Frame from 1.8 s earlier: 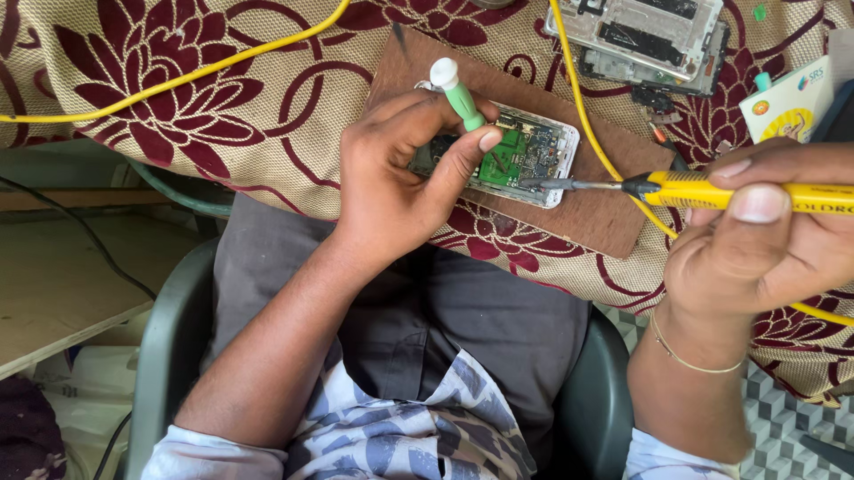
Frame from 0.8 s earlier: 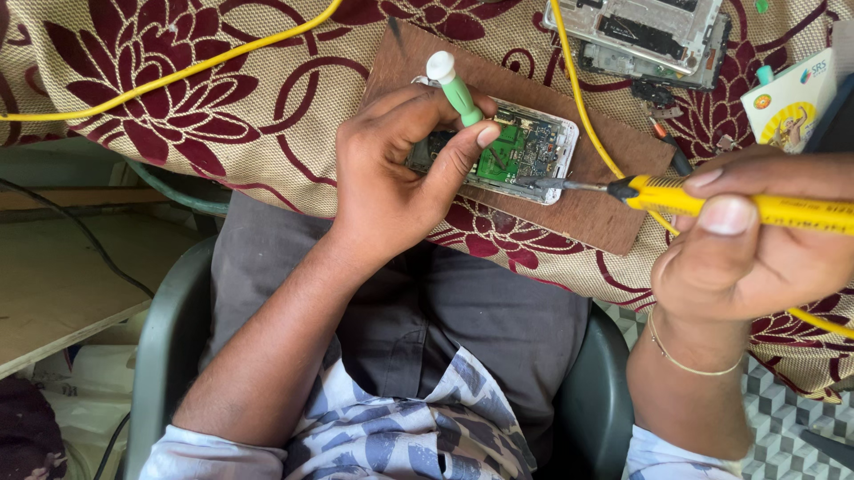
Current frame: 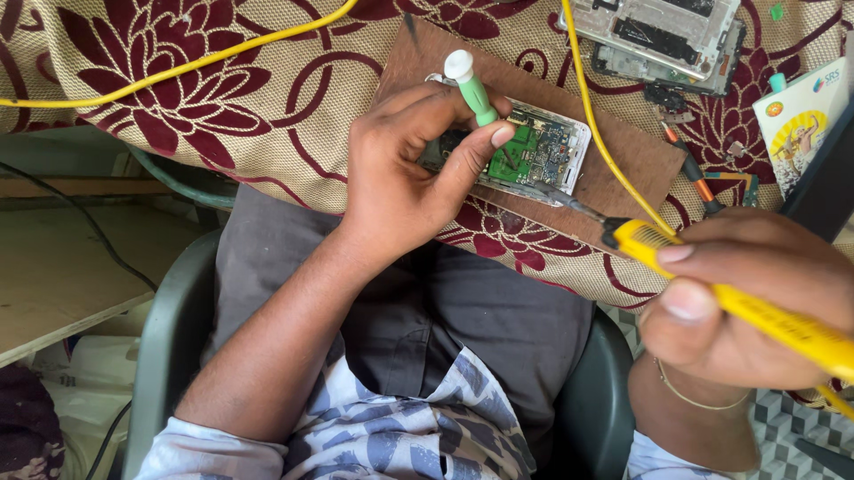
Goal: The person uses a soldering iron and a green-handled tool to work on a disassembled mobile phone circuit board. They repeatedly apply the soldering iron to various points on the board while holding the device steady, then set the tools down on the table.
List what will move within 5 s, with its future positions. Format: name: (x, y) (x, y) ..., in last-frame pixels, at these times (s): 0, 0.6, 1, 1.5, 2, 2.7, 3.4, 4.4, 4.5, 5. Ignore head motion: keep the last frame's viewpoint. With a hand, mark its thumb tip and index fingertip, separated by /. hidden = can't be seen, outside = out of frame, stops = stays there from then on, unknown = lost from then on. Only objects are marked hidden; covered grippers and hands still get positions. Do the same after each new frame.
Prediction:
yellow soldering iron: (694, 273) (726, 161) (731, 123) (730, 120) (730, 119) (730, 121) (740, 125) (733, 131) (732, 134) (717, 195)
right hand: (670, 268)/(687, 239) (804, 143)/(757, 155) (794, 104)/(776, 114) (795, 100)/(767, 114) (799, 100)/(767, 116) (797, 102)/(762, 127) (821, 117)/(770, 138) (808, 115)/(757, 138) (808, 119)/(754, 142) (770, 191)/(742, 175)

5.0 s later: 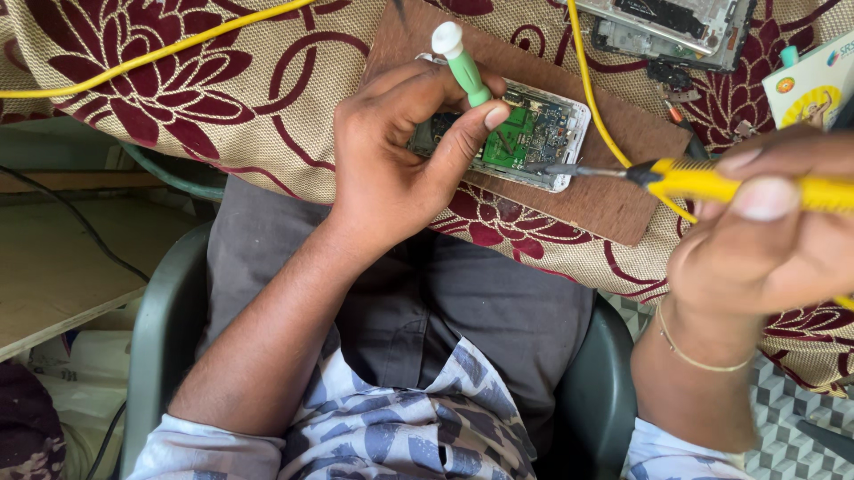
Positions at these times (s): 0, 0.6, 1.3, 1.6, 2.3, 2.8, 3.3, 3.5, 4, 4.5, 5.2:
yellow soldering iron: (721, 187) (766, 266) (799, 84) (779, 35) (653, 74) (650, 114) (652, 127) (656, 131) (657, 141) (726, 161) outside
green-handled screwdriver with white cap: (472, 84) (480, 89) (380, 67) (394, 157) (405, 169) (450, 131) (402, 168) (427, 169) (449, 120) (442, 87) (526, 107)
opened white phone with exposed circuit board: (504, 129) (504, 129) (504, 129) (504, 129) (507, 138) (510, 139) (509, 138) (512, 141) (524, 117) (539, 102) (542, 108)
left hand: (502, 110)/(492, 94) (504, 117)/(493, 96) (417, 106)/(421, 85) (396, 163)/(413, 153) (418, 179)/(422, 177) (463, 146)/(468, 132) (415, 176)/(423, 160) (441, 179)/(452, 168) (464, 137)/(474, 129) (467, 111)/(468, 91) (541, 138)/(537, 109)
right hand: (775, 182)/(746, 166) (728, 278)/(736, 265) outside/(814, 104) (806, 62)/(798, 64) (672, 108)/(633, 101) (642, 147)/(638, 142) (621, 170)/(644, 156) (623, 173)/(647, 159) (623, 181)/(645, 168) (738, 205)/(746, 181) outside

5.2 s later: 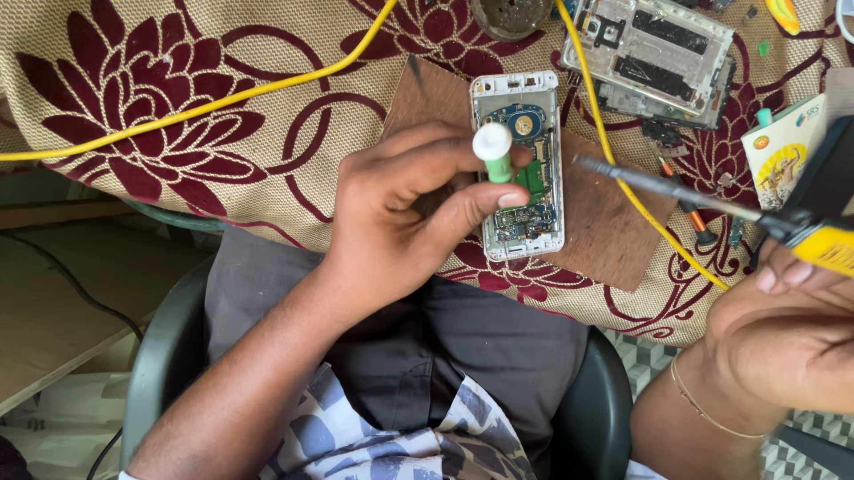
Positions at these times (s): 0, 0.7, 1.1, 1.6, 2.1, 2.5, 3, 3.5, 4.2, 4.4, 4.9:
yellow soldering iron: (821, 245) (730, 268) (703, 271) (695, 272) (691, 269) (690, 270) (690, 271) (692, 283) (691, 275) (685, 283) (696, 289)
green-handled screwdriver with white cap: (499, 169) (508, 140) (508, 131) (510, 129) (507, 126) (505, 126) (501, 128) (499, 139) stops
left hand: (514, 197)/(509, 172) (525, 170)/(514, 145) (526, 168)/(511, 140) (526, 168)/(511, 140) (524, 164)/(513, 136) (524, 164)/(510, 134) (520, 163)/(512, 130) (518, 169)/(515, 139) (519, 176)/(515, 141) (520, 173)/(513, 141) (518, 174)/(505, 146)
right hand: outside/(813, 255) (828, 298)/(769, 270) (785, 298)/(759, 267) (766, 303)/(732, 269) (763, 308)/(730, 268) (760, 307)/(735, 263) (745, 304)/(737, 265) (730, 306)/(730, 260) (724, 297)/(722, 259) (714, 310)/(722, 263) (728, 300)/(736, 269)

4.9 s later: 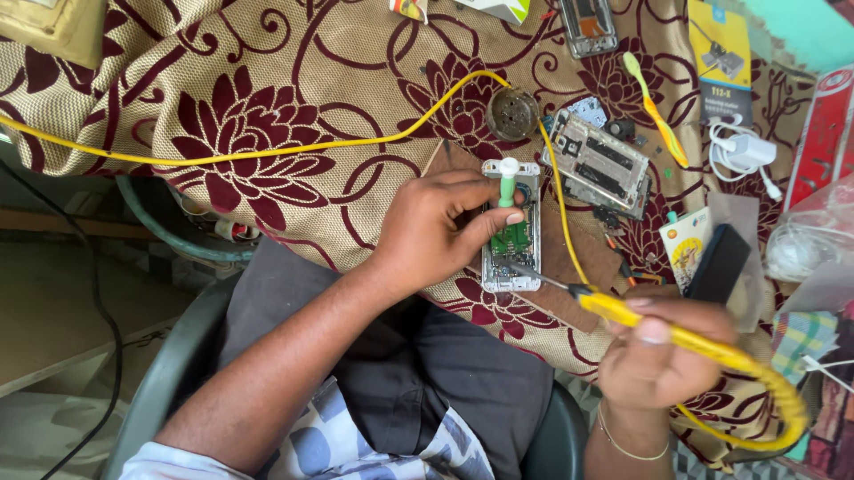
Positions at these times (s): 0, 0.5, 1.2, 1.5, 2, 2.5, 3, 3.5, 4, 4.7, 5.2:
yellow soldering iron: (634, 317) (638, 309) (628, 312) (629, 312) (628, 313) (621, 313) (615, 314) (629, 311) (626, 310) (634, 313) (614, 318)
left hand: (519, 220)/(510, 201) (519, 218)/(506, 201) (517, 218)/(510, 198) (516, 221)/(509, 201) (511, 219)/(508, 199) (513, 231)/(500, 134) (504, 224)/(559, 183) (496, 229)/(558, 198) (517, 236)/(558, 190) (517, 238)/(563, 194) (514, 234)/(557, 188)
right hand: (655, 321)/(658, 307) (660, 311)/(656, 301) (646, 315)/(648, 300) (645, 312)/(649, 299) (642, 314)/(646, 301) (629, 314)/(637, 298) (620, 313)/(631, 298) (641, 315)/(647, 297) (641, 311)/(645, 296) (649, 319)/(653, 300) (618, 327)/(630, 303)

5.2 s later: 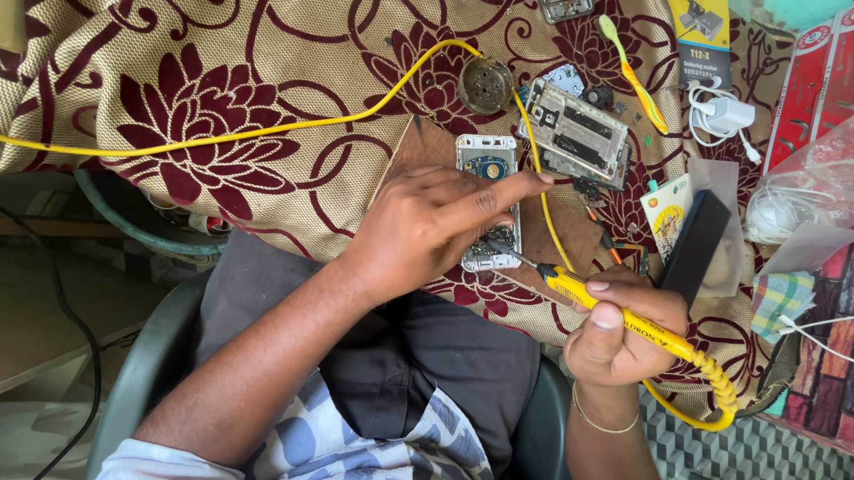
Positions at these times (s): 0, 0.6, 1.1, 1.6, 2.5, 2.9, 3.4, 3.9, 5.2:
yellow soldering iron: (600, 304) (596, 303) (585, 309) (579, 305) (619, 267) (651, 258) (640, 264) (621, 238) (633, 230)
left hand: (497, 221)/(542, 173) (494, 221)/(541, 173) (494, 217)/(543, 171) (499, 219)/(535, 170) (498, 221)/(536, 172) (505, 219)/(545, 171) (500, 217)/(539, 171) (501, 218)/(539, 170) (504, 214)/(527, 157)
right hand: (605, 314)/(617, 288) (603, 315)/(615, 289) (578, 312)/(594, 289) (571, 300)/(584, 277) (651, 262)/(636, 261) (693, 252)/(672, 260) (664, 258)/(654, 261) (627, 219)/(627, 231) (671, 215)/(655, 228)

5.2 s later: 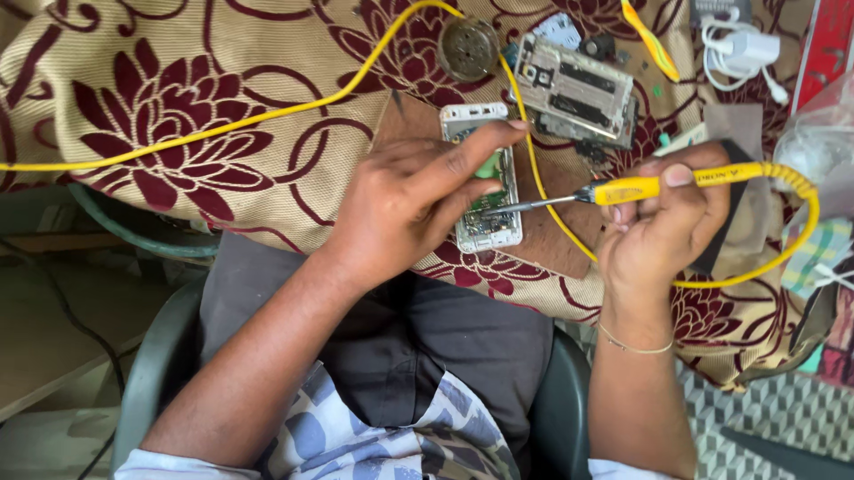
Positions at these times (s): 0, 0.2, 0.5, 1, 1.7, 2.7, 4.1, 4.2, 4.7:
yellow soldering iron: (643, 188) (629, 196) (624, 204) (632, 216) (657, 212) (643, 216) (616, 262) stops
right hand: (683, 166)/(668, 182) (668, 177)/(652, 190) (662, 190)/(645, 196) (672, 206)/(653, 209) (703, 198)/(680, 206) (684, 204)/(665, 209) (631, 257)/(626, 246) (635, 258)/(631, 245) (626, 259)/(620, 246)

